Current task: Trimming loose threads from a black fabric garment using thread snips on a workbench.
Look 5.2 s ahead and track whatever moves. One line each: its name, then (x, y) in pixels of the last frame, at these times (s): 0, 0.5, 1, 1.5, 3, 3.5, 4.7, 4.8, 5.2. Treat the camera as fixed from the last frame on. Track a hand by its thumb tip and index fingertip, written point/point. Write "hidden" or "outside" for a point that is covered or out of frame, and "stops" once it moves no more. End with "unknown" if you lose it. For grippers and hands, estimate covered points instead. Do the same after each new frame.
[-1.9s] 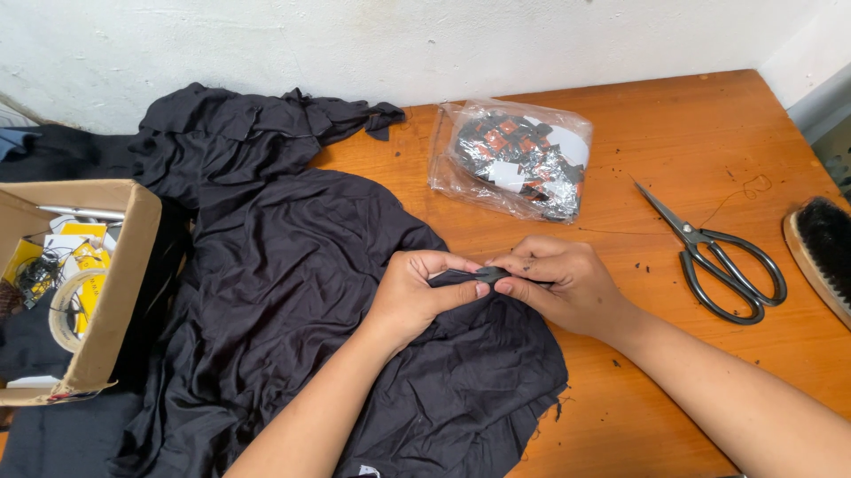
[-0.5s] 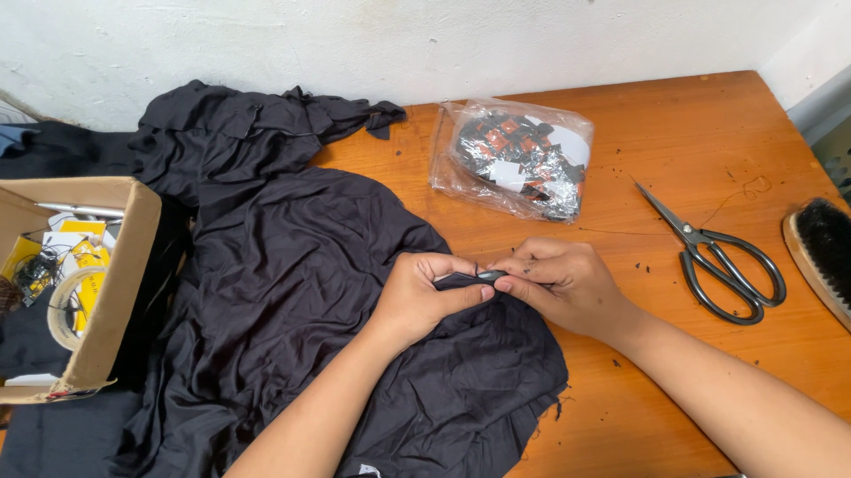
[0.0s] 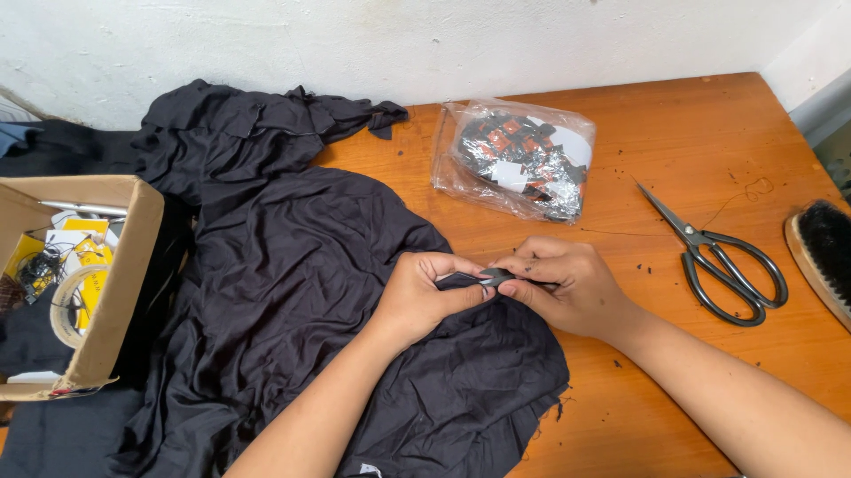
small black thread snips: (507, 276) (511, 277) (530, 276) (539, 265) (500, 277) (501, 277) stops
left hand: (492, 289)/(492, 269) (472, 261)/(488, 265) (485, 277)/(489, 248) (498, 298)/(497, 289) (484, 283)/(478, 268) (483, 285)/(477, 271) (489, 295)/(484, 269) (490, 294)/(484, 269) (490, 289)/(484, 258)
right hand: (502, 279)/(488, 257) (504, 277)/(490, 260) (496, 292)/(494, 283) (513, 262)/(505, 277) (515, 262)/(510, 304) (513, 262)/(516, 302) stops

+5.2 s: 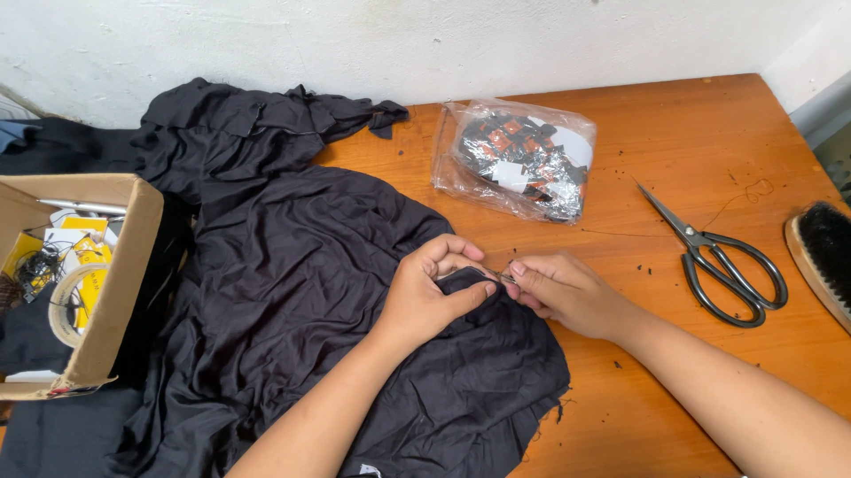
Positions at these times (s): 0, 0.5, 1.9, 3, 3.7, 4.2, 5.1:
small black thread snips: (508, 280) (527, 286) (511, 279) (508, 284) stops
left hand: (491, 289)/(484, 259) (484, 287)/(476, 250) (503, 298)/(464, 302) (499, 293)/(465, 303) stops
right hand: (515, 263)/(520, 307) (501, 304)/(522, 312) (531, 262)/(514, 300) (526, 264)/(509, 303) (524, 265)/(521, 307) (524, 263)/(524, 310) (517, 258)/(532, 306)

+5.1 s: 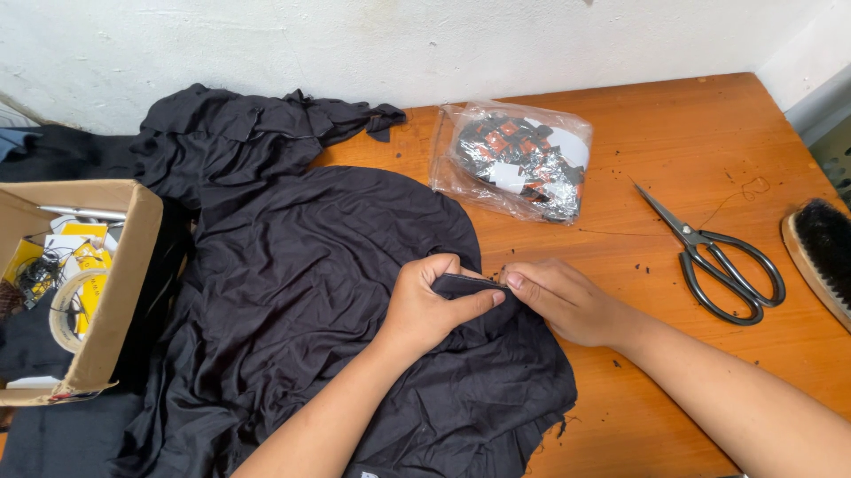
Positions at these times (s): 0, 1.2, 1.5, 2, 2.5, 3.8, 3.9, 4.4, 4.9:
right hand: (513, 258)/(529, 305) (510, 270)/(494, 292) (508, 278)/(504, 292) (504, 281)/(505, 293) stops

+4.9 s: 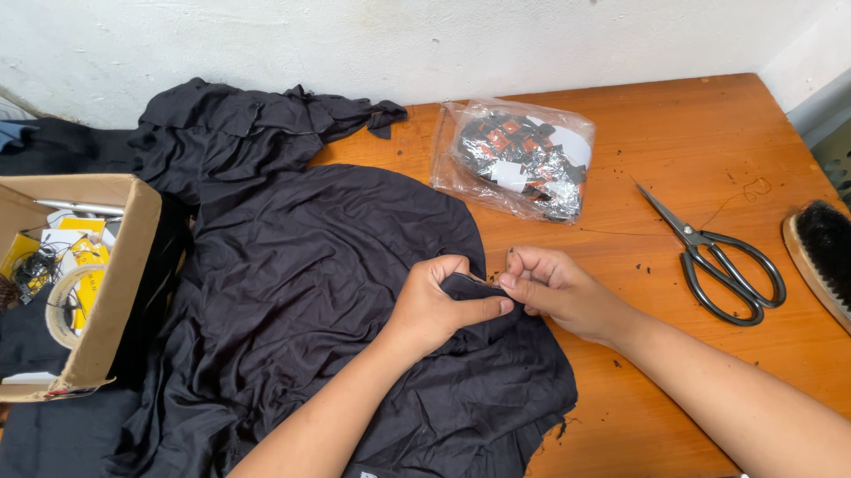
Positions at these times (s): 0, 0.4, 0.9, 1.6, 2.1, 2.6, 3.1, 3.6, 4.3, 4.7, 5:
small black thread snips: (495, 283) (495, 283) (496, 282) (548, 238) (509, 272) (510, 280) (509, 281) (509, 282) (510, 282) (505, 284) (502, 283)
right hand: (503, 280)/(512, 291) (502, 280)/(510, 292) (504, 277)/(510, 289) (509, 247)/(512, 248) (518, 253)/(513, 293) (515, 256)/(527, 302) (514, 259)/(531, 305) (512, 256)/(531, 306) (513, 255)/(533, 303) (511, 269)/(501, 289) (506, 268)/(509, 289)

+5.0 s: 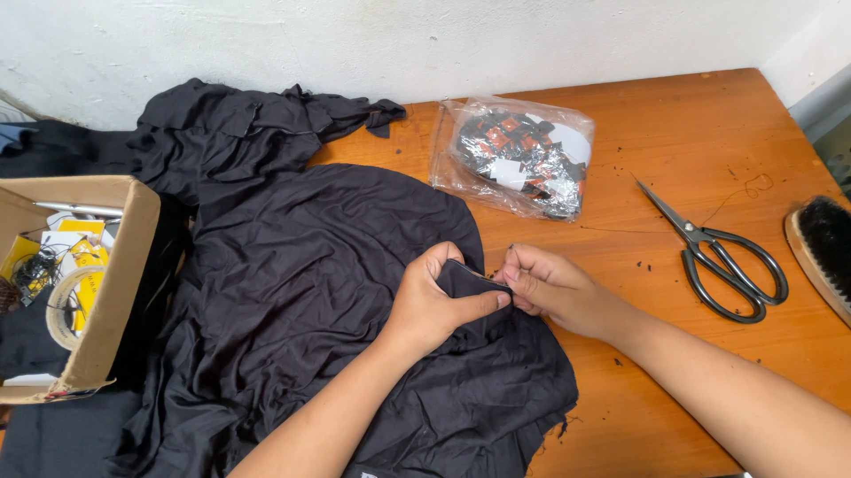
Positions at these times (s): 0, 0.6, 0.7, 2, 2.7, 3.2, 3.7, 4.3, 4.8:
small black thread snips: (501, 281) (499, 279) (499, 279) (500, 278) (498, 277) (499, 278) (530, 271) (538, 263) (512, 275)
left hand: (503, 298)/(466, 291) (504, 298)/(468, 288) (504, 299)/(468, 288) (504, 295)/(466, 285) (503, 297)/(466, 285) (502, 296)/(466, 286) (508, 313)/(475, 297) (502, 299)/(474, 303) (504, 292)/(468, 310)
right hand: (506, 266)/(508, 288) (503, 267)/(509, 288) (502, 267)/(509, 288) (505, 267)/(512, 289) (501, 269)/(508, 291) (503, 266)/(509, 288) (495, 297)/(497, 286) (506, 278)/(506, 276) (525, 258)/(520, 297)

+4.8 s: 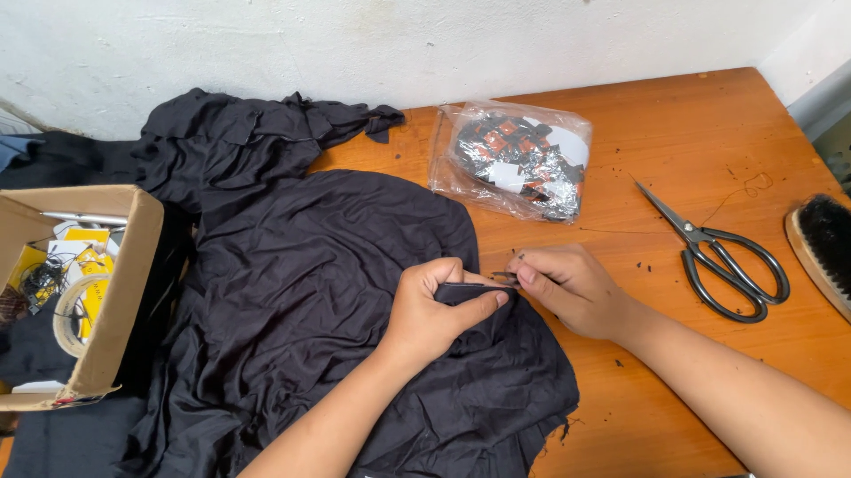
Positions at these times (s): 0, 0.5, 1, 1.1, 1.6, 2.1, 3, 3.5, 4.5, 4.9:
right hand: (522, 260)/(518, 299) (513, 268)/(534, 309) (510, 268)/(523, 311) (511, 268)/(521, 310) (510, 266)/(526, 310) (509, 269)/(528, 311) (509, 270)/(530, 311) (505, 279)/(500, 299) (498, 279)/(510, 307) (497, 282)/(509, 310)

